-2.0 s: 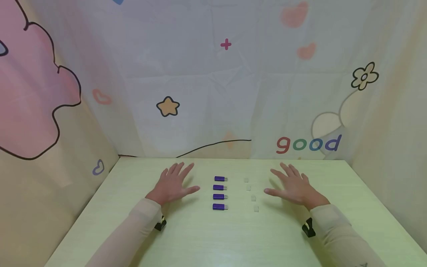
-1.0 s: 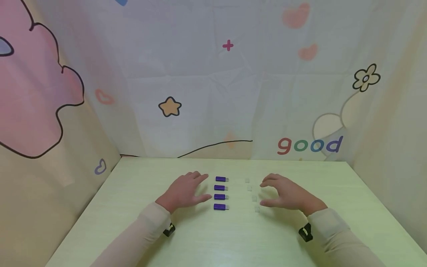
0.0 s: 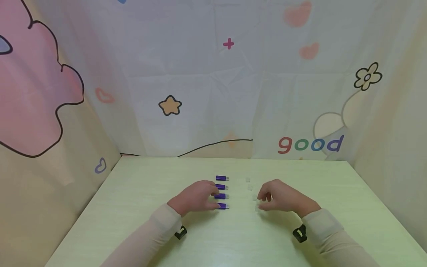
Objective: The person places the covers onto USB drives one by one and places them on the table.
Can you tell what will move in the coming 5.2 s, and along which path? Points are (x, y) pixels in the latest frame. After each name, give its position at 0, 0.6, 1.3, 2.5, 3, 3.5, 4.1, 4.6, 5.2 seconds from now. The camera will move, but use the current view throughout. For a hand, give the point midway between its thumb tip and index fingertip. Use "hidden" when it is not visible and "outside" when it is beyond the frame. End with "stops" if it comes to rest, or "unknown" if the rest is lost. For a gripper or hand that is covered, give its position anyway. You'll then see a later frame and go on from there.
purple USB drive: (222, 206) (222, 206) (222, 206) (222, 206) (221, 207) (219, 203) (218, 199) (220, 197) (222, 196)
clear plastic USB cap: (258, 208) (258, 208) (257, 208) (256, 211) (257, 211) (257, 208) (256, 202) (252, 199) (248, 197)
right hand: (257, 200) (257, 205) (256, 205) (256, 206) (256, 204) (256, 202) (254, 199) (251, 197) (246, 195)

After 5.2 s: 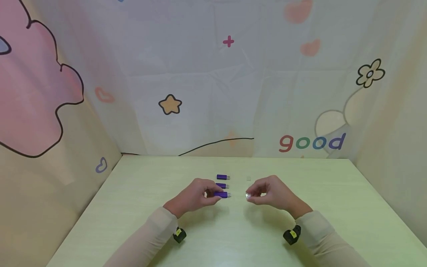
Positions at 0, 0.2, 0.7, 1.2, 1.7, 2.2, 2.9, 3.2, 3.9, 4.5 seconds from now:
clear plastic USB cap: (248, 196) (247, 196) (244, 196) (241, 197) stops
right hand: (246, 194) (245, 194) (243, 194) (241, 194) (240, 195) (239, 194) stops

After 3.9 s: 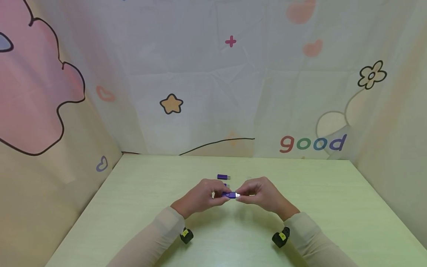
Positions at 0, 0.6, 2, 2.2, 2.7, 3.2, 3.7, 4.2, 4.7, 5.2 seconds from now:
purple USB drive: (232, 195) (232, 197) (232, 205) stops
clear plastic USB cap: (238, 195) (239, 197) (238, 205) stops
left hand: (230, 194) (231, 196) (230, 203) (230, 202) (229, 202) (227, 195) (222, 192) stops
right hand: (236, 193) (236, 195) (235, 202) (235, 202) (236, 201) (240, 195) (250, 191) (252, 193) stops

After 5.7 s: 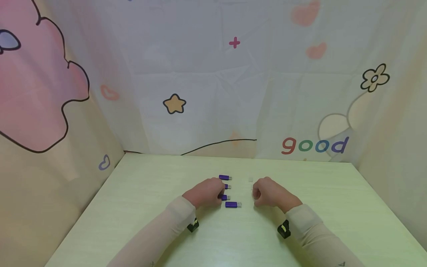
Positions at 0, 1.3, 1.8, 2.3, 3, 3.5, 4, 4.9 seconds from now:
purple USB drive: (224, 197) (220, 187) (223, 188) (227, 190) (230, 189) stops
clear plastic USB cap: (255, 201) (252, 190) (251, 189) (247, 190) (243, 190) stops
left hand: (221, 195) (221, 187) (222, 187) (226, 189) (229, 188) stops
right hand: (253, 196) (250, 188) (249, 187) (245, 189) (242, 188) stops

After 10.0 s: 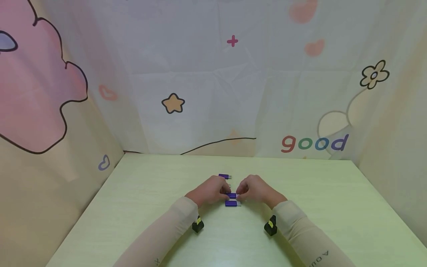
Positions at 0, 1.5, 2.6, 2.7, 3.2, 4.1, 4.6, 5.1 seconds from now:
left hand: (231, 193) (223, 181) (222, 184) (222, 184) (221, 186) (221, 183) stops
right hand: (237, 193) (246, 180) (249, 184) (250, 184) (250, 185) (251, 185) (252, 184) (249, 182)

